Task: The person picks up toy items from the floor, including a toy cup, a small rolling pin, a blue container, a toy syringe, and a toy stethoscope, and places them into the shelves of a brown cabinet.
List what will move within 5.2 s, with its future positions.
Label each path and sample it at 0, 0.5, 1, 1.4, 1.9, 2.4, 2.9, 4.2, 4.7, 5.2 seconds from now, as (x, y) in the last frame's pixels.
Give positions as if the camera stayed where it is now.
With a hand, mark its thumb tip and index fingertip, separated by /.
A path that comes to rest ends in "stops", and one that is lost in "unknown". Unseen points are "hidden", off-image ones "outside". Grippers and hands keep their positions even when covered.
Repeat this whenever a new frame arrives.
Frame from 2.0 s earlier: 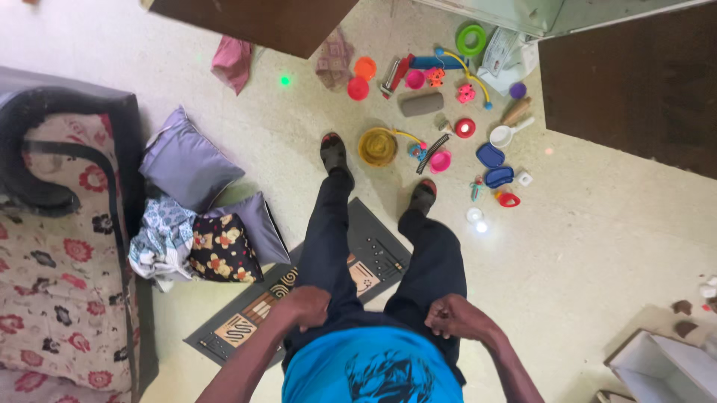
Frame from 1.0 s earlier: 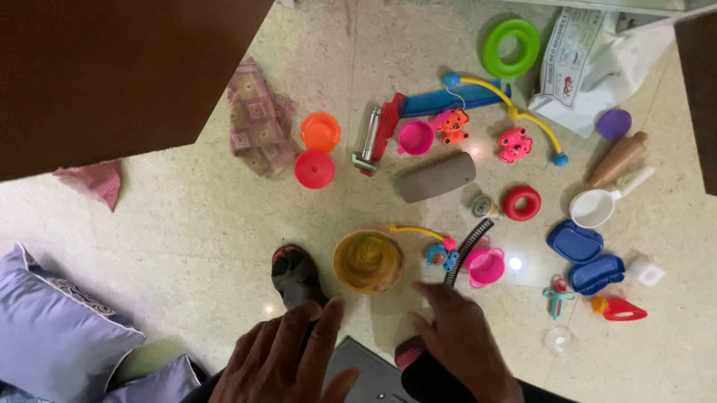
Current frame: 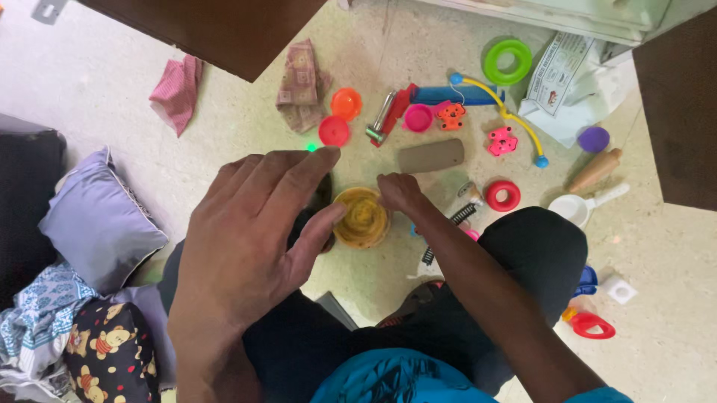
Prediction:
red toy cup: (334, 132) (334, 132) (334, 132) (348, 114) (350, 110) (345, 116) (338, 115) outside outside outside
orange scalloped toy dish: (346, 104) (346, 104) (346, 104) (368, 98) (364, 89) (368, 88) (345, 114) outside outside outside
chrome spray nozzle: (381, 116) (381, 116) (381, 116) (381, 116) (381, 116) (381, 116) (381, 116) (381, 116) (381, 116) (412, 96)
left hand: (340, 215)/(327, 154) (321, 191)/(320, 135) (355, 126)/(355, 81) (359, 117)/(363, 95) (349, 115)/(349, 111) (344, 126)/(345, 115) (349, 122)/(355, 112) (387, 93)/(386, 67) (386, 92)/(390, 73) (417, 113)/(413, 77)
right hand: (380, 200)/(385, 184) (381, 187)/(387, 174) (376, 179)/(384, 163) (382, 181)/(390, 166) (381, 116)/(382, 91) (380, 109)/(379, 94) (347, 142)/(353, 111) outside outside (470, 119)/(475, 112)

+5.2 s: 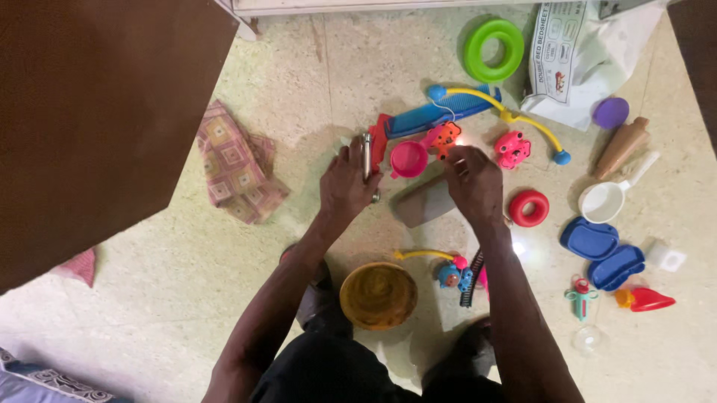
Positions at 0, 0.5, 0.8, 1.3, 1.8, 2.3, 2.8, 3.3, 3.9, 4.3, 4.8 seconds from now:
chrome spray nozzle: (367, 160) (365, 154) (376, 153) outside hidden hidden hidden hidden hidden hidden hidden
grey oblong case: (425, 201) (425, 201) (425, 201) (425, 201) (425, 201) (425, 201) (425, 201) (425, 201) (429, 198) (424, 206) (394, 132)
left hand: (379, 173)/(357, 134) (367, 161)/(362, 129) (379, 161)/(389, 104) (368, 123)/(353, 81) (402, 150)/(402, 116) (386, 150)/(388, 128) (391, 165)/(391, 142) (375, 167)/(370, 146) (382, 183)/(377, 159) (395, 194)/(390, 165) (357, 107)/(349, 63)
right hand: (445, 164)/(449, 154) (415, 168)/(422, 141) (391, 159)/(383, 133) outside unknown

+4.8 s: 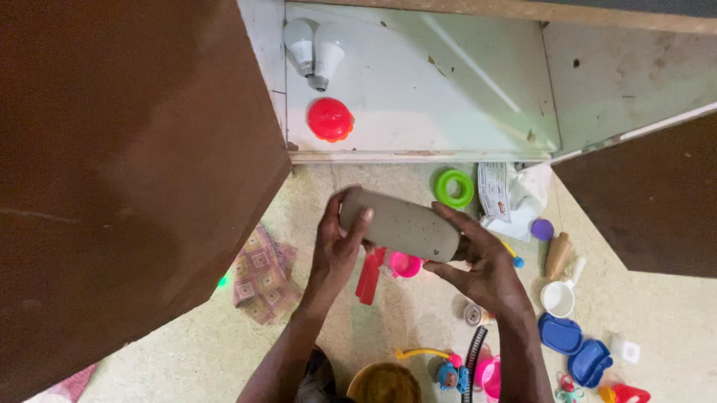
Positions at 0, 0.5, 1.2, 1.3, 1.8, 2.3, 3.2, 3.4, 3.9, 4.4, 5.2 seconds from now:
grey oblong case: (400, 225) outside hidden hidden hidden hidden hidden hidden hidden hidden hidden
small LED bulb without dome: (475, 315) (475, 315) (475, 315) (475, 315) (475, 315) (475, 315) (475, 315) (475, 315) (471, 316) (445, 261) (591, 43)
left hand: (370, 214)/(362, 189) (374, 237)/(359, 193) (373, 236)/(362, 206) (372, 235)/(363, 210) (382, 339)/(377, 318) (364, 328)/(363, 320) (356, 318)/(361, 312) (356, 320)/(360, 313) (369, 315)/(373, 296) (388, 303)/(390, 285) (377, 309)/(377, 290)
right hand: (427, 270)/(439, 208) (387, 2)/outside (435, 23)/outside (480, 90)/(516, 54) (432, 258)/(436, 239) (428, 345)/(433, 328) (515, 330)/(518, 298) (500, 329)/(502, 293) (467, 334)/(461, 306) (441, 289)/(452, 250) (573, 66)/(627, 17)

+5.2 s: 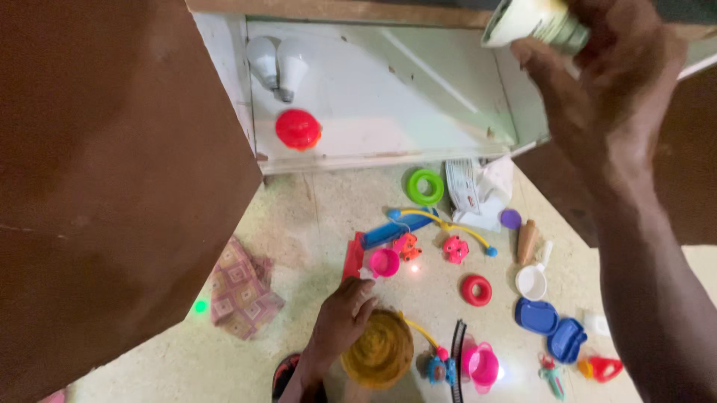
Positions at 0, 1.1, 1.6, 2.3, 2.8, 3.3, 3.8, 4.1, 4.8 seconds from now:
small LED bulb without dome: (532, 22) outside hidden hidden hidden hidden hidden hidden hidden
small wooden rolling pin: (527, 242) (527, 242) (527, 242) (527, 242) (527, 242) (544, 228) (523, 233) (460, 257) (413, 265)
left hand: (373, 302)/(370, 284) (359, 292)/(360, 275) (363, 292)/(365, 274) (380, 300)/(385, 283) (388, 303)/(392, 286) (386, 303)/(389, 286) (385, 301)/(387, 285) (405, 303)/(403, 280) (390, 281)/(389, 265)
right hand: (522, 47)/(561, 1) outside unknown

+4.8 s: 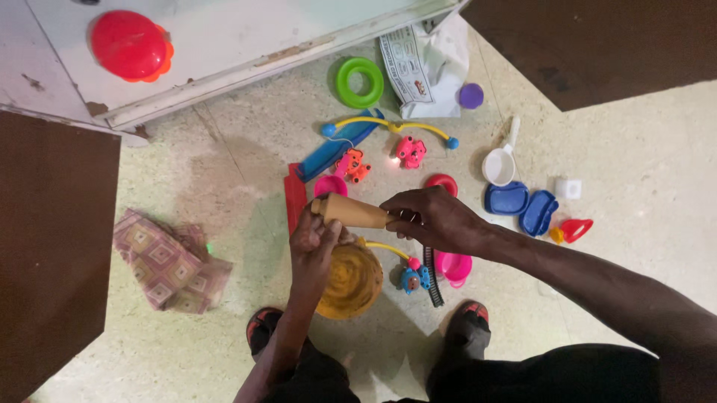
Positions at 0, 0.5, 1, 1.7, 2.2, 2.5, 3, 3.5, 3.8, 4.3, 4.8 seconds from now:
small wooden rolling pin: (354, 212) outside outside hidden hidden hidden hidden hidden hidden hidden hidden
blue kidney-shaped toy container: (538, 213) (538, 213) (538, 213) (538, 213) (538, 213) (538, 213) (538, 213) (533, 218) (531, 228) (436, 235) (353, 294)
teal and red toy syringe: (527, 251) (527, 251) (527, 251) (527, 251) (527, 251) (527, 256) (534, 222) (522, 228) (539, 249) (474, 248) (443, 234)
left hand: (340, 225)/(335, 206) (335, 218)/(348, 226) (344, 218)/(339, 233) (319, 232)/(321, 224) (322, 230)/(323, 222) (331, 231)/(333, 221) (333, 232)/(336, 223) (338, 234)/(340, 225) (347, 230)/(348, 222) (429, 253)/(424, 204) (358, 243)/(377, 259)
right hand: (393, 228)/(386, 210) (570, 17)/outside outside unknown

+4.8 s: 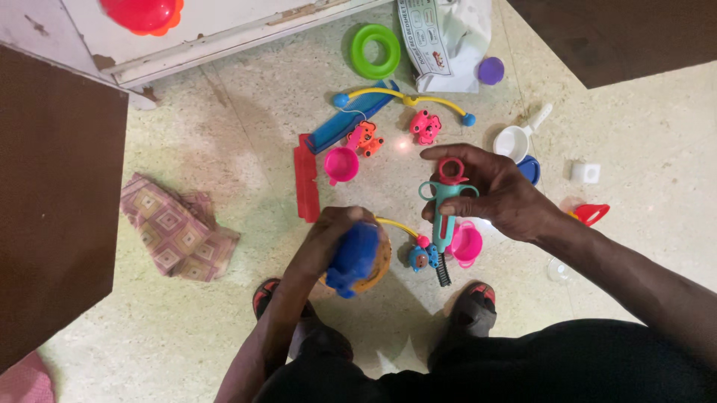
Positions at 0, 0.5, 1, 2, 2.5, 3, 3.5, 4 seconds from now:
blue kidney-shaped toy container: (353, 257) (401, 305) (404, 308) (398, 265) (392, 270) (378, 266) (390, 272) (378, 217)
teal and red toy syringe: (447, 201) (421, 212) (433, 211) (398, 203) (396, 202) (382, 196) (391, 204) outside
left hand: (360, 214)/(378, 231) (425, 251)/(433, 240) (425, 257)/(428, 248) (390, 214)/(390, 195) (384, 211)/(387, 198) (350, 199)/(368, 198) (367, 203)/(381, 187) (343, 179)/(354, 167)
right hand: (443, 211)/(426, 163) (421, 226)/(411, 183) (461, 162)/(445, 165) (449, 187)/(438, 180) (451, 193)/(440, 189) (456, 190)/(444, 185) (419, 210)/(408, 192) outside

